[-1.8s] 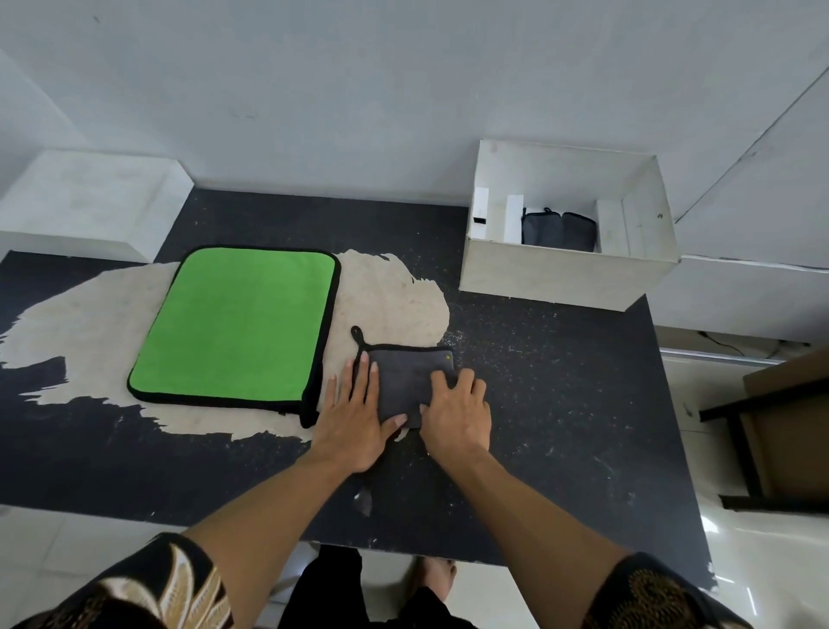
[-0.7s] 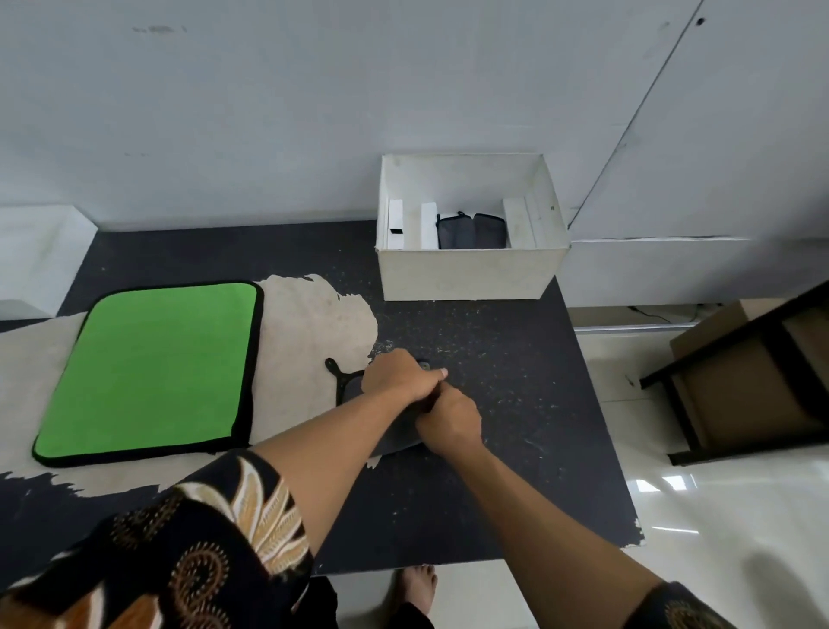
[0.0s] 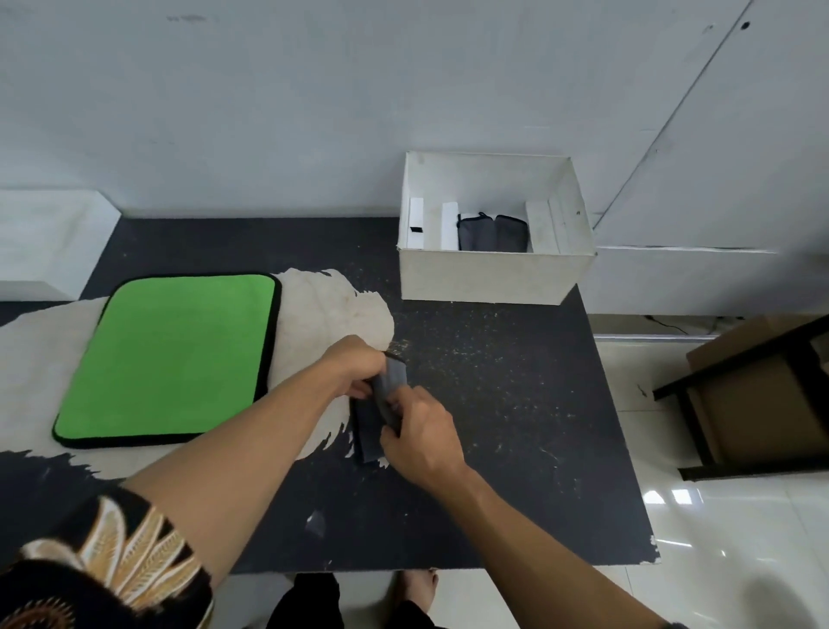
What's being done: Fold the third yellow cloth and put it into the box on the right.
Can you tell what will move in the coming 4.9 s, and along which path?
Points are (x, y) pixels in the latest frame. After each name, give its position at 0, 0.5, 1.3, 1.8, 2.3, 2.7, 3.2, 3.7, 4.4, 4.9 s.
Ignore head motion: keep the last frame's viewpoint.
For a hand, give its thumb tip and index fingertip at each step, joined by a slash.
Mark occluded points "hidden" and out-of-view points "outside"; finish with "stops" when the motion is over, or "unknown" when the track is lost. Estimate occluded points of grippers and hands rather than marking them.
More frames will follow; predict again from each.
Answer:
folded grey cloth with black trim: (381, 405) (380, 407) (381, 410) (389, 392) (397, 320) (437, 297) (510, 205) (528, 245) (533, 228) (538, 229)
left hand: (378, 372)/(376, 367) (350, 391)/(351, 390) (363, 413)/(344, 415) (376, 394)/(369, 386) (374, 287)/(372, 292) (411, 268)/(409, 268) (494, 185)/(490, 182) (537, 221)/(537, 226) (546, 231)/(525, 230) (556, 254)/(555, 215)
right hand: (390, 427)/(390, 404) (366, 447)/(360, 431) (383, 426)/(407, 399) (383, 414)/(389, 403) (384, 310)/(390, 299) (439, 275)/(439, 274) (519, 176)/(531, 164) (557, 202)/(549, 205) (570, 190)/(568, 187) (567, 191)/(572, 192)

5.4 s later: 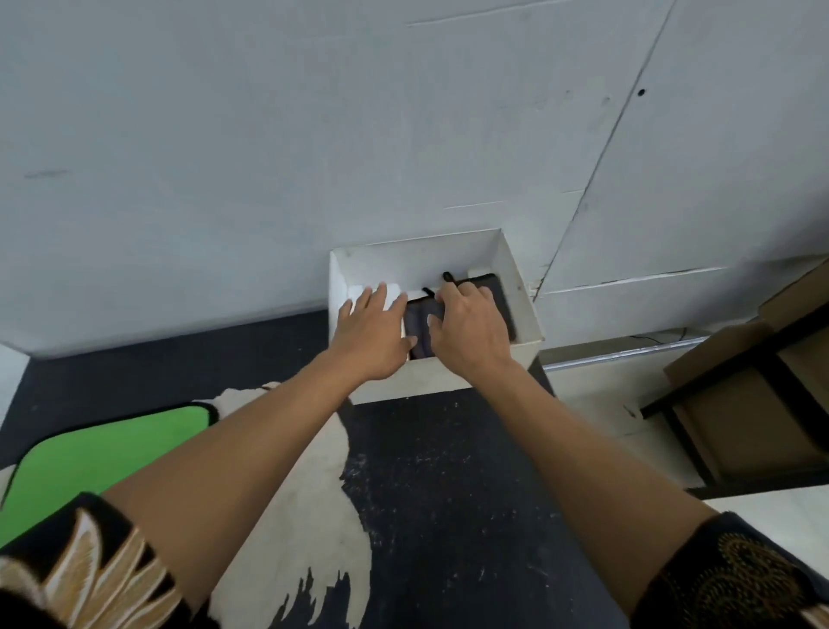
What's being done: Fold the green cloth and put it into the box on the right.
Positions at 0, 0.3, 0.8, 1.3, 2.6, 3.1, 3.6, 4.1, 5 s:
green cloth with grey back: (93, 467) (93, 467) (93, 467) (185, 489) (179, 483) (172, 452) (149, 340) (200, 468) (237, 341)
left hand: (413, 332)/(402, 288) (284, 404)/(265, 351) (35, 588)/(12, 548) outside outside outside outside (5, 560)/outside outside
right hand: (432, 315)/(443, 297) (301, 393)/(313, 361) (174, 538)/(189, 496) (175, 574)/(196, 542) (182, 569)/(174, 600) (154, 524)/(135, 524) (120, 364)/(106, 363) (184, 540)/(200, 536) (242, 380)/(230, 334)

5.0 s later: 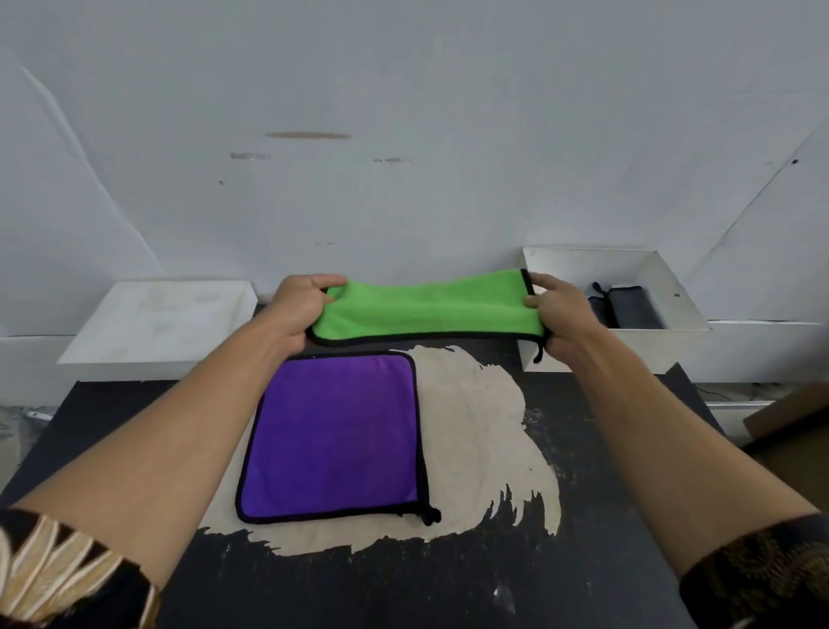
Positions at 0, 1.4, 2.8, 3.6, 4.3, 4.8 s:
green cloth with grey back: (427, 310) (534, 485) (547, 471) (551, 473) (559, 476) (562, 492)
left hand: (328, 306)/(344, 283) (514, 491)/(480, 442) (532, 525)/(499, 476) (473, 596)/(497, 556) (487, 570)/(493, 569) (494, 577)/(497, 578)
right hand: (526, 307)/(518, 276) (553, 467)/(561, 429) (592, 495)/(598, 452) (631, 563)/(621, 547) (679, 568)/(672, 566) (662, 545)/(645, 540)

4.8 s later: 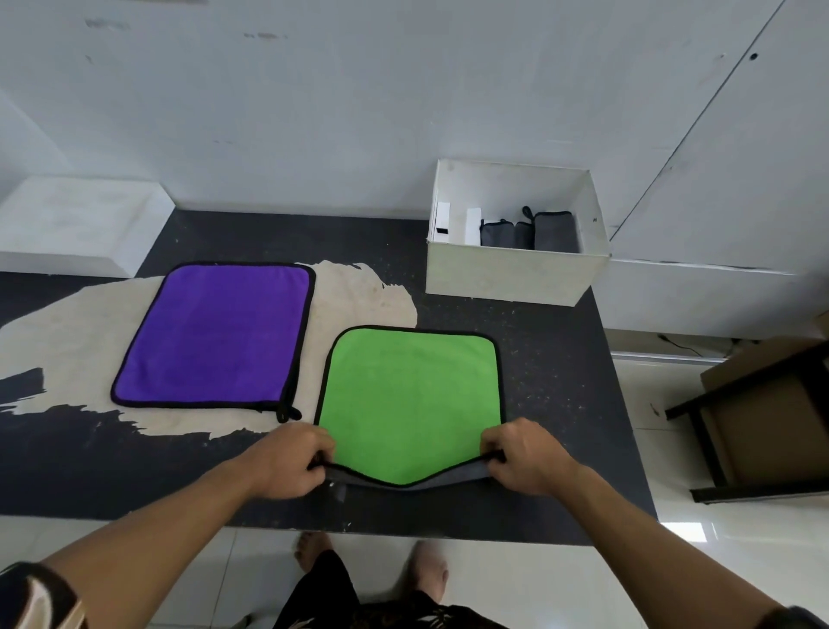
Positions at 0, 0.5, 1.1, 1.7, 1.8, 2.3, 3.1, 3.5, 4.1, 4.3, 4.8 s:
green cloth with grey back: (411, 403) (417, 382) (413, 371) (412, 364) (411, 362) (410, 367) (410, 362) (405, 356) (384, 347) (369, 354) (366, 360)
left hand: (321, 468)/(327, 470) (336, 366)/(336, 369) (340, 332)/(333, 345) (346, 337)/(332, 315) (389, 363)/(384, 324) (358, 382)/(339, 343) (438, 368)/(432, 366) (497, 361)/(465, 351) (367, 332)/(361, 334) (338, 337)/(333, 340) (342, 338)/(333, 331)
right hand: (494, 458)/(485, 454) (496, 366)/(500, 372) (492, 338)/(497, 337) (468, 341)/(501, 310) (427, 366)/(448, 324) (448, 382)/(475, 351) (488, 391)/(497, 392) (472, 382)/(474, 366) (372, 377)/(371, 373) (341, 382)/(338, 379) (334, 411)/(333, 397)

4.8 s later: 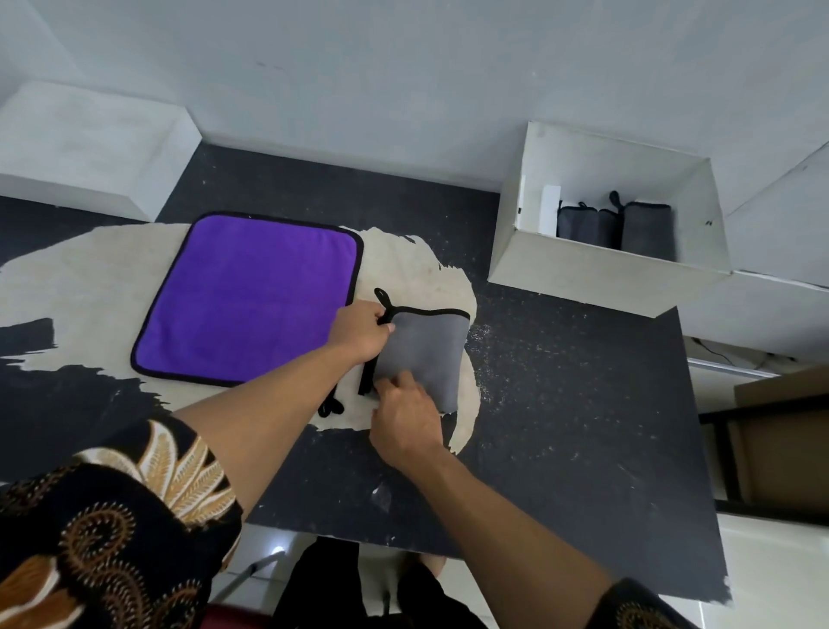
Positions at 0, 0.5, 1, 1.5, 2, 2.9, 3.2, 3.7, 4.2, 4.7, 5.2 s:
green cloth with grey back: (420, 354) (421, 356) (416, 356) (429, 356) (424, 355) (445, 389) (446, 400) (445, 400) (410, 384) (403, 384) (403, 387)
left hand: (393, 325)/(381, 313) (387, 374)/(368, 325) (371, 370)/(368, 322) (427, 363)/(439, 311) (446, 367)/(463, 328) (423, 392)/(404, 362) (502, 371)/(462, 338) (473, 357)/(444, 329) (390, 358)/(392, 360) (387, 354)/(376, 361) (391, 357)/(383, 340)
right hand: (383, 410)/(380, 393) (436, 413)/(444, 373) (453, 404)/(466, 379) (433, 382)/(463, 331) (417, 401)/(455, 358) (481, 412)/(494, 414) (476, 408)/(490, 408) (471, 412)/(480, 402) (404, 446)/(397, 430) (397, 439)/(380, 428) (408, 412)/(410, 391)

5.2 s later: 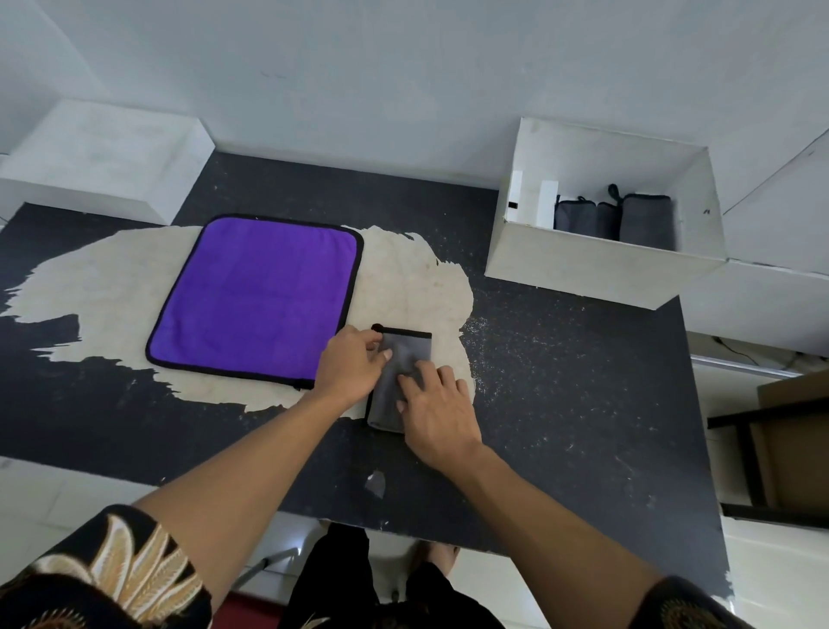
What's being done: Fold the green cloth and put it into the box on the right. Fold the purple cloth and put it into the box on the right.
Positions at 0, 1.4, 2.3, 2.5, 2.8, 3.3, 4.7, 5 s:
green cloth with grey back: (399, 377) (401, 380) (615, 172) (597, 174) (547, 218) (542, 226) (552, 205) (558, 184)
left hand: (387, 348)/(380, 333) (402, 365)/(393, 375) (605, 157)/(584, 146) (560, 144)/(541, 123) (530, 166)/(519, 151) (537, 165)/(527, 147) (502, 172)/(492, 153) (469, 201)/(459, 178)
right hand: (402, 400)/(405, 381) (403, 371)/(415, 370) (611, 167)/(626, 157) (601, 174)/(611, 156) (556, 228)/(558, 224) (564, 208)/(566, 194) (540, 210)/(563, 191) (536, 192)/(563, 182)

